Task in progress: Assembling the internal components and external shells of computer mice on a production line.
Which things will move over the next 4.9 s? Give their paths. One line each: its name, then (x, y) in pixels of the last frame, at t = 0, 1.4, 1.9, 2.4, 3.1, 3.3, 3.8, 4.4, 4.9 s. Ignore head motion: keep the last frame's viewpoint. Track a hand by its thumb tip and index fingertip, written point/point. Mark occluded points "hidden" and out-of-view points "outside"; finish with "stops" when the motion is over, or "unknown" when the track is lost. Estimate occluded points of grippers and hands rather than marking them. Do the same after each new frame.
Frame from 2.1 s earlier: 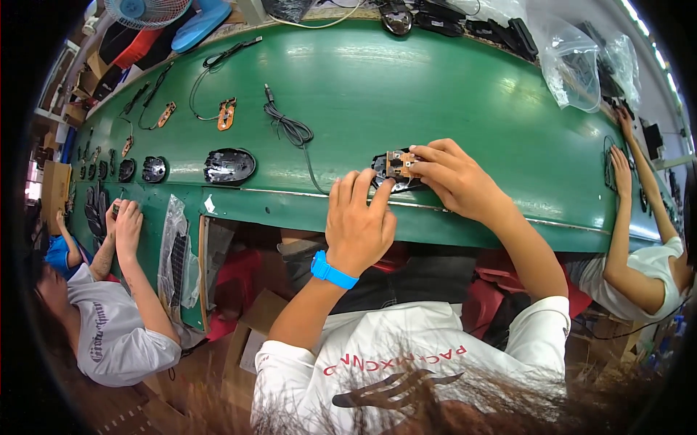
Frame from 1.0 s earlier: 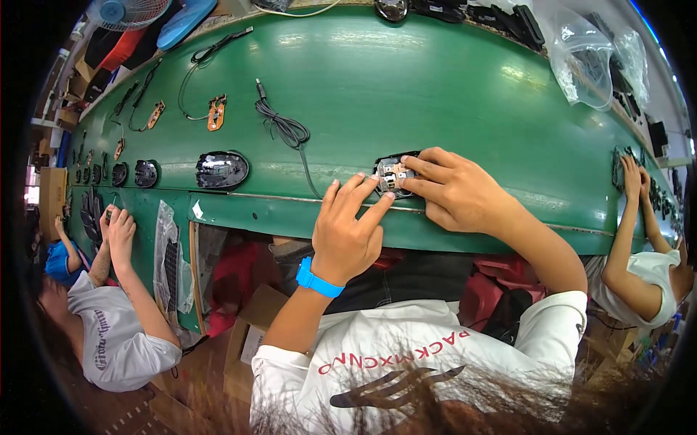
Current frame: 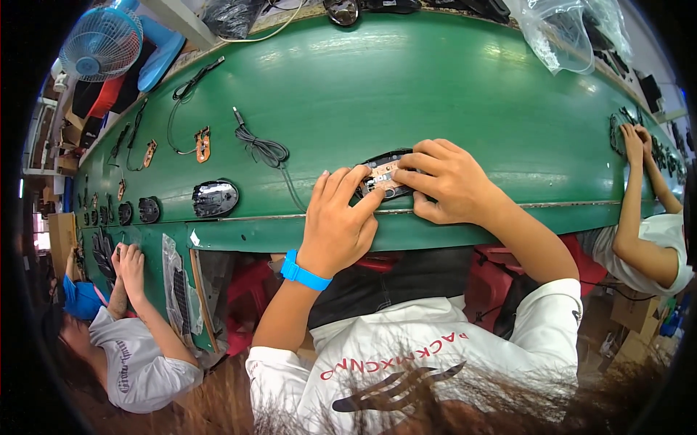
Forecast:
black mouse bottom shell: (388, 175) (387, 176) (403, 156) (420, 141) stops
orange circuit board with USB cable: (386, 177) (384, 178) (397, 159) (413, 144) stops
clear plastic bag of small parts: (556, 35) (556, 35) (556, 35) (556, 35) (558, 35) (545, 31) (553, 27) (551, 30) (534, 10)
left hand: (364, 213)/(379, 192) (370, 201)/(380, 187) (381, 178)/(389, 163) (263, 210)/(264, 198) (253, 215)/(250, 204) (243, 219)/(241, 208) (238, 214)/(235, 204) (243, 214)/(240, 203) (248, 215)/(244, 204)
right hand: (423, 192)/(402, 177) (400, 199)/(399, 189) (410, 158)/(408, 151) (504, 86)/(506, 71) (540, 62)/(542, 49) (532, 57)/(534, 47) (544, 59)/(550, 48) (541, 88)/(541, 73) (487, 34)/(489, 26)

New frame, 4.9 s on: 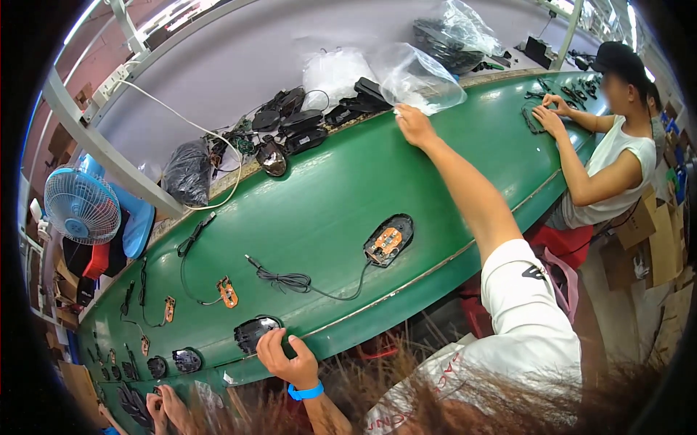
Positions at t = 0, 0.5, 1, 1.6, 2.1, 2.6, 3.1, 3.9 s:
black mouse bottom shell: (258, 334) (258, 334) (261, 332) (285, 317) (284, 320) (285, 317) (290, 323) (290, 323)
orange circuit board with USB cable: (228, 293) (228, 293) (228, 293) (228, 293) (228, 293) (228, 293) (228, 293) (260, 296)
clear plastic bag of small parts: (420, 80) (402, 94) stops
small clear plastic lens: hidden (438, 161) (437, 162) (409, 180) (287, 314) stops
left hand: (289, 340)/(283, 333) (286, 340)/(280, 332) (267, 344)/(239, 322) (297, 325)/(268, 303) (299, 327)/(272, 306) (298, 330)/(284, 314) (262, 325)/(248, 310) (261, 310)/(258, 316)
right hand: (397, 119)/(395, 110) (441, 159)/(428, 146) (444, 160)/(436, 155) (416, 176)/(410, 172) (291, 312)/(290, 306) (336, 245)/(330, 241) (359, 223)/(352, 220) (263, 298)/(261, 283)

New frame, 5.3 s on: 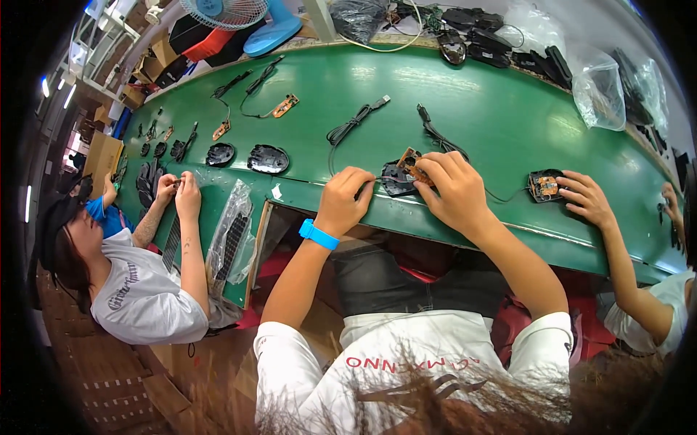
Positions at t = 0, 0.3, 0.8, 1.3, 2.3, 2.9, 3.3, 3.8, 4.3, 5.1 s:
black mouse bottom shell: (405, 178) (405, 178) (405, 178) (412, 177) (412, 177) (413, 179) (419, 181) (429, 182) (429, 182) (439, 181)
orange circuit board with USB cable: (415, 166) (421, 171) (421, 167) (421, 164) (408, 177) (408, 179) (418, 181) (430, 184) (429, 184) (439, 181)
left hand: (371, 183)/(371, 179) (374, 187)/(376, 182) (376, 193)/(382, 184) (407, 206)/(406, 183) (399, 215)/(409, 193) (389, 222)/(405, 203) (396, 209)/(414, 189) (401, 210)/(418, 191) (405, 208)/(421, 190) (412, 198)/(424, 184)
right hand: (421, 184)/(421, 164) (424, 188)/(426, 168) (430, 183)/(427, 162) (433, 181)/(430, 159) (434, 191)/(416, 184) (438, 203)/(421, 187) (437, 204)/(425, 190) (452, 206)/(437, 191) (456, 209)/(440, 193) (461, 202)/(454, 191)

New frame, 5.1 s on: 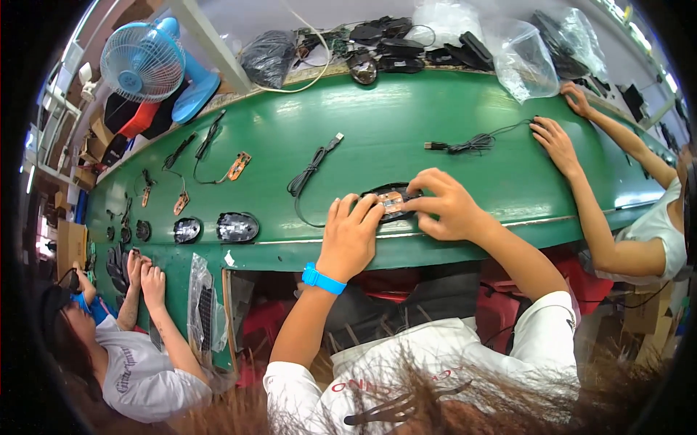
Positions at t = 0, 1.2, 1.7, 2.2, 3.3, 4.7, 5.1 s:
black mouse bottom shell: (237, 226) (237, 226) (239, 230) (277, 208) (287, 208) (297, 210) (297, 210)
orange circuit board with USB cable: (239, 165) (239, 165) (239, 165) (239, 165) (239, 165) (269, 166) (282, 185)
small clear plastic lens: hidden hidden (469, 120) (463, 145) (301, 207) stops
left hand: (372, 226)/(380, 210) (347, 236)/(338, 216) (252, 239)/(228, 207) (283, 230)/(264, 205) (291, 232)/(285, 212) (260, 189)/(265, 185) (276, 220)/(275, 210)
right hand: (421, 214)/(410, 207) (510, 83)/(512, 79) (477, 121)/(470, 112) (467, 142)/(459, 137) (396, 162)/(381, 159) (279, 186)/(282, 165) (287, 201)/(285, 179)

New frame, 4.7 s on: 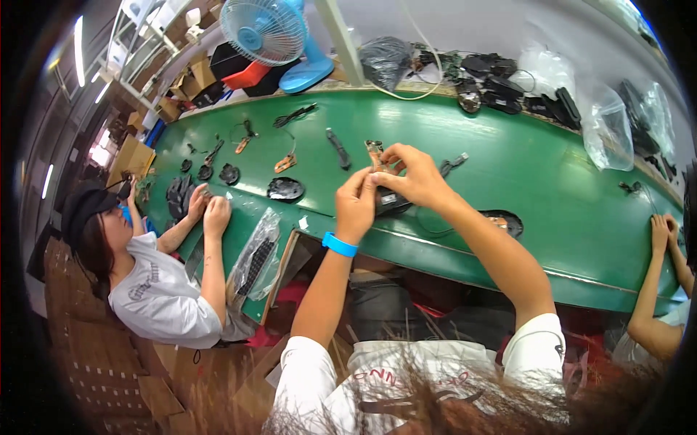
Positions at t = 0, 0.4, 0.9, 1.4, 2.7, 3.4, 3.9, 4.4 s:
orange circuit board with USB cable: (377, 157) (385, 177) (402, 183) (400, 192) (400, 196) (399, 203) (398, 208) (397, 213)
left hand: (363, 174)/(367, 172) (370, 205)/(372, 196) (362, 210)/(358, 206) (361, 210)/(360, 208) (395, 232)/(389, 216) (392, 236)/(394, 220) (388, 239)/(394, 222) (377, 244)/(390, 228)
right hand: (384, 177)/(390, 160) (386, 192)/(390, 173) (407, 197)/(408, 183) (404, 205)/(405, 191) (411, 207)/(406, 195) (418, 212)/(404, 204) (417, 217)/(399, 214) (417, 224)/(403, 216)

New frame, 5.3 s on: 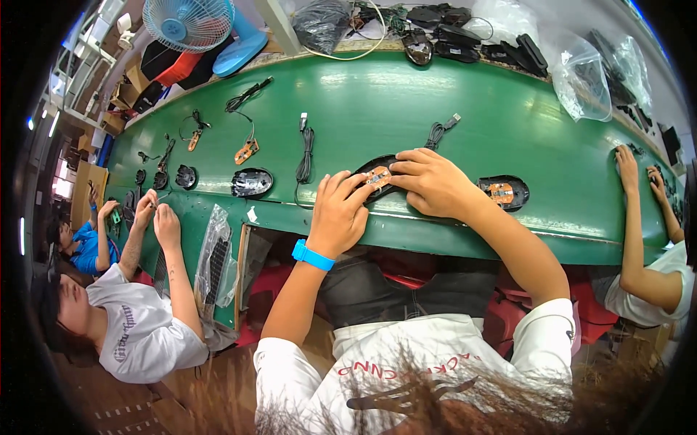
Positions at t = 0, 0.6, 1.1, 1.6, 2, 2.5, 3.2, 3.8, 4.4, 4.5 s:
left hand: (360, 204)/(373, 183) (362, 205)/(376, 186) (367, 205)/(379, 186) (374, 205)/(379, 188) (375, 205)/(379, 187) (369, 198)/(376, 182) (316, 207)/(314, 187) (305, 209)/(304, 198) stops
right hand: (412, 192)/(390, 177) (406, 197)/(385, 177) (410, 197)/(393, 184) (401, 202)/(391, 192) (401, 202)/(393, 192) (426, 176)/(410, 167) (559, 150)/(556, 133) (571, 117)/(573, 106) (578, 118)/(578, 111) (576, 117)/(576, 111)

